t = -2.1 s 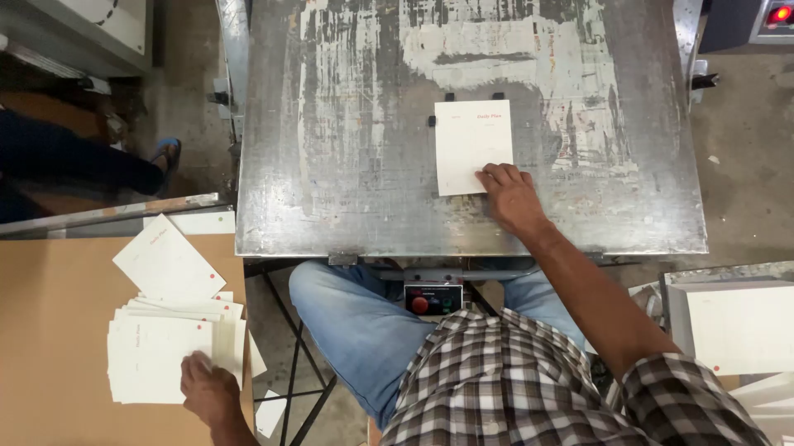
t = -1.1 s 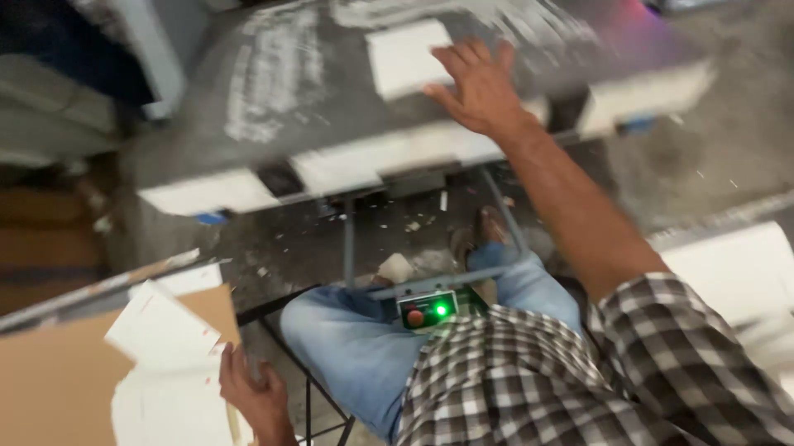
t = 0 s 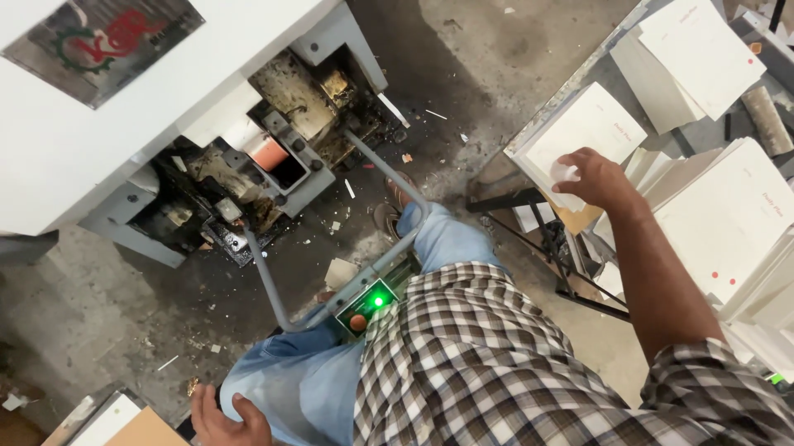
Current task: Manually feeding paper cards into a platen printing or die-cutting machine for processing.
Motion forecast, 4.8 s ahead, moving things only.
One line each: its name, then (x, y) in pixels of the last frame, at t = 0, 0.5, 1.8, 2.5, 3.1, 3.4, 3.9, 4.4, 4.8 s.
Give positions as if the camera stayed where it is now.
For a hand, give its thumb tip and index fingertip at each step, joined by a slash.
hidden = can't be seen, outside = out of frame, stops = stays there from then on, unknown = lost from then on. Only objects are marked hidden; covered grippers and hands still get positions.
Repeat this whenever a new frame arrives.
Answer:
white printed card: (586, 142) (590, 133) (311, 187) (282, 191) (283, 193) (231, 138) hidden hidden hidden
white printed card: hidden hidden (542, 172) (542, 172) (542, 172) (542, 172) (542, 172) (542, 172) (574, 144)
left hand: (233, 396)/(210, 389) (258, 309)/(246, 288) outside outside outside outside (290, 367)/(263, 356) (290, 369)/(279, 356) (291, 351)/(282, 336)
right hand: (553, 190)/(561, 163) (564, 183)/(566, 160) (359, 222)/(327, 210) (328, 215)/(300, 210) (303, 230)/(287, 195) (243, 152)/(254, 131) (365, 187)/(357, 169) (505, 133)/(508, 118) (545, 195)/(561, 161)

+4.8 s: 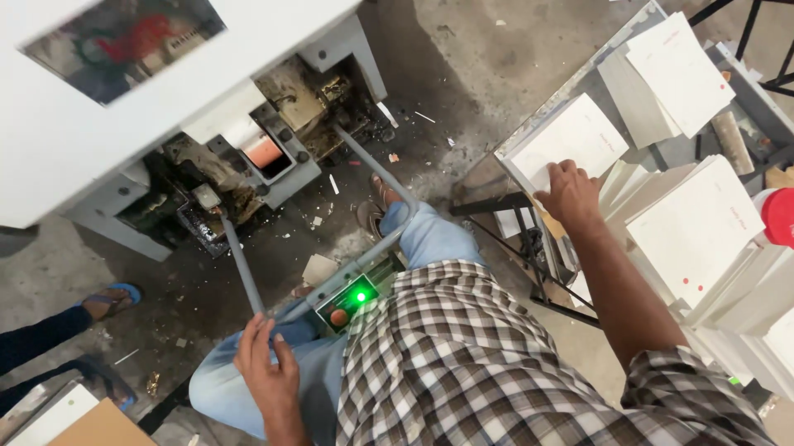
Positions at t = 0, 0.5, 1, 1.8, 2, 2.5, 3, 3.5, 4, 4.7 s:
white printed card: hidden (221, 117) (269, 180) (177, 248) outside outside outside hidden hidden hidden
white printed card: (569, 149) (567, 160) (575, 162) (334, 137) (289, 187) (244, 192) (241, 192) hidden hidden hidden
left hand: (278, 338)/(270, 322) (278, 287)/(277, 270) (315, 224)/(290, 202) (187, 285)/(192, 249) outside outside outside outside unknown
right hand: (535, 198)/(552, 167) (543, 201)/(548, 177) (559, 200)/(553, 186) (404, 177)/(377, 160) (357, 210)/(325, 200) (316, 207)/(286, 200) (294, 228)/(277, 191) (197, 151)/(165, 117) (500, 197)/(513, 173) (536, 202)/(545, 177)

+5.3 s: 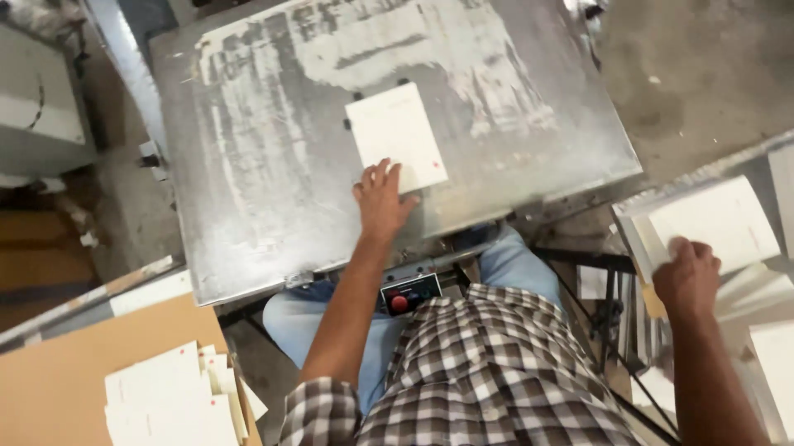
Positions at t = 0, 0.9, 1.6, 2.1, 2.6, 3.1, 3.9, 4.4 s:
white printed card: (396, 140) (250, 180) outside stops
white printed card: (716, 229) (442, 153) (377, 149) (377, 159) (349, 19) stops
white printed card: hidden (692, 231) (692, 231) (692, 231) (692, 231) (692, 231) (688, 233) (714, 227)
left hand: (412, 194)/(398, 165) (248, 234)/(260, 202) outside outside/(203, 445) (238, 356)/(218, 348) (250, 332)/(235, 322) (277, 306)/(267, 287) (390, 183)/(384, 166)
right hand: (677, 267)/(675, 248) (489, 184)/(464, 167) (421, 189)/(395, 174) (387, 203)/(386, 164) (406, 135)/(408, 104) (629, 258)/(671, 230) (643, 264)/(656, 244) (680, 258)/(676, 246)

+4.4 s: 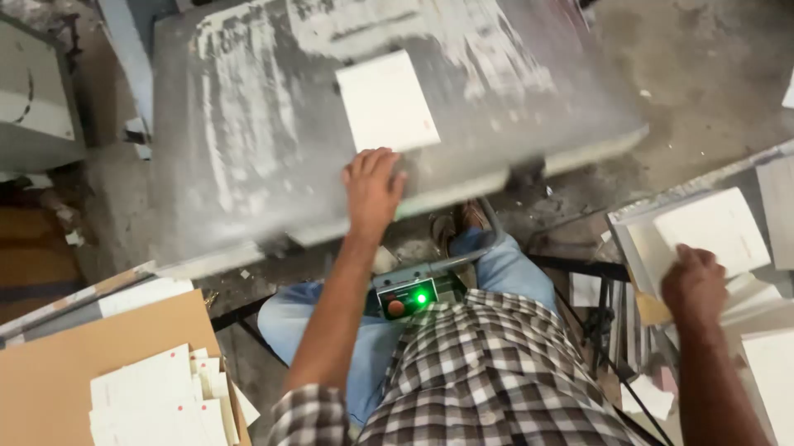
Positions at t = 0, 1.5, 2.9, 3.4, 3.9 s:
white printed card: (386, 104) (153, 439) (140, 420) stops
white printed card: (713, 235) (393, 150) hidden hidden hidden
white printed card: hidden (667, 244) (667, 244) (667, 244) (681, 205)
left hand: (400, 176)/(396, 159) (202, 428)/(191, 423) (312, 375)/(302, 363) unknown
right hand: (679, 265)/(675, 253) (426, 192)/(401, 177) unknown

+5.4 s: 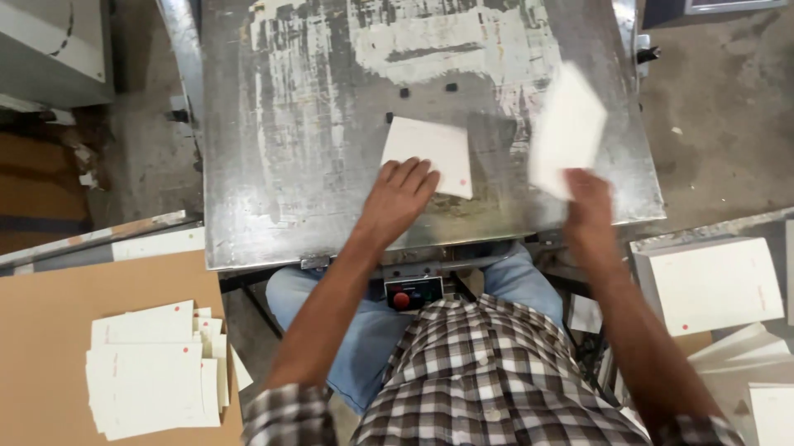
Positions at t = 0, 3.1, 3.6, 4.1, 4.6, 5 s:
white printed card: (428, 156) hidden (174, 379) (174, 379) (174, 379) hidden
white printed card: (567, 131) hidden outside (449, 133) (156, 194) (131, 386)
white printed card: (716, 285) (737, 284) (746, 287) (783, 198) (456, 153) (430, 139)
left hand: (415, 192)/(429, 173) (259, 305)/(253, 290) (423, 175)/(430, 159) (439, 189)/(445, 182) (147, 263)/(152, 264) (161, 394)/(166, 395)
right hand: (577, 200)/(568, 176) (669, 305)/(688, 282) (718, 312)/(714, 305) (767, 231)/(767, 225) (475, 206)/(460, 180) (461, 187)/(442, 165)

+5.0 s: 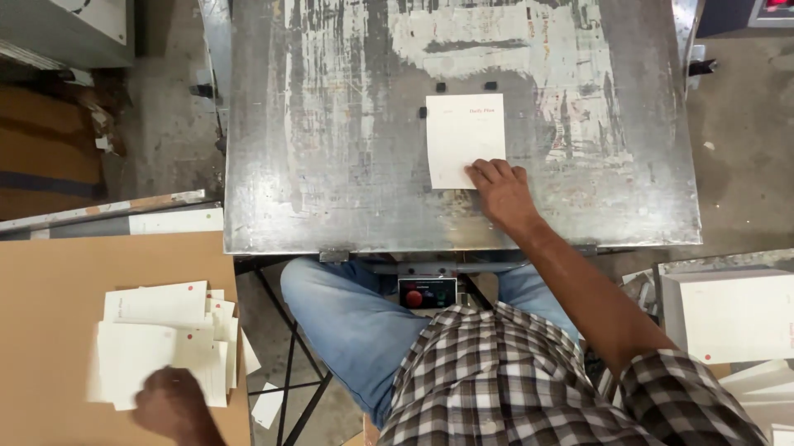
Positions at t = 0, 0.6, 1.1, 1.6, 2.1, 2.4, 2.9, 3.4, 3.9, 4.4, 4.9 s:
white printed card: (139, 365) (151, 392) (151, 392) (151, 392) (151, 392) (151, 392) (151, 392) (151, 392) (151, 392) (151, 392) hidden
white printed card: (465, 141) (466, 146) (477, 151) (475, 28) (475, 28) (475, 28) (475, 28) (475, 28) (487, 160) (126, 266) (144, 386)
white printed card: (739, 318) (739, 318) (739, 318) (739, 318) (739, 318) (739, 318) (744, 329) (764, 332) outside (485, 170) (467, 156)
left hand: (166, 372)/(170, 373) (247, 356)/(235, 349) (287, 338)/(280, 337) outside (569, 368)/(551, 370) (457, 304)/(443, 308) (402, 294)/(393, 294) (489, 203)/(483, 191) (460, 201)/(473, 185) (147, 336)/(149, 324) (200, 385)/(191, 373)
right hand: (488, 193)/(471, 168) (469, 202)/(469, 168) (459, 180)/(474, 145) (523, 165)/(536, 131) (694, 319)/(716, 311) (675, 341)/(718, 335) (689, 349)/(714, 331) (721, 356)/(721, 339) (780, 291)/(764, 288) (503, 228)/(487, 201) (487, 209)/(468, 186)

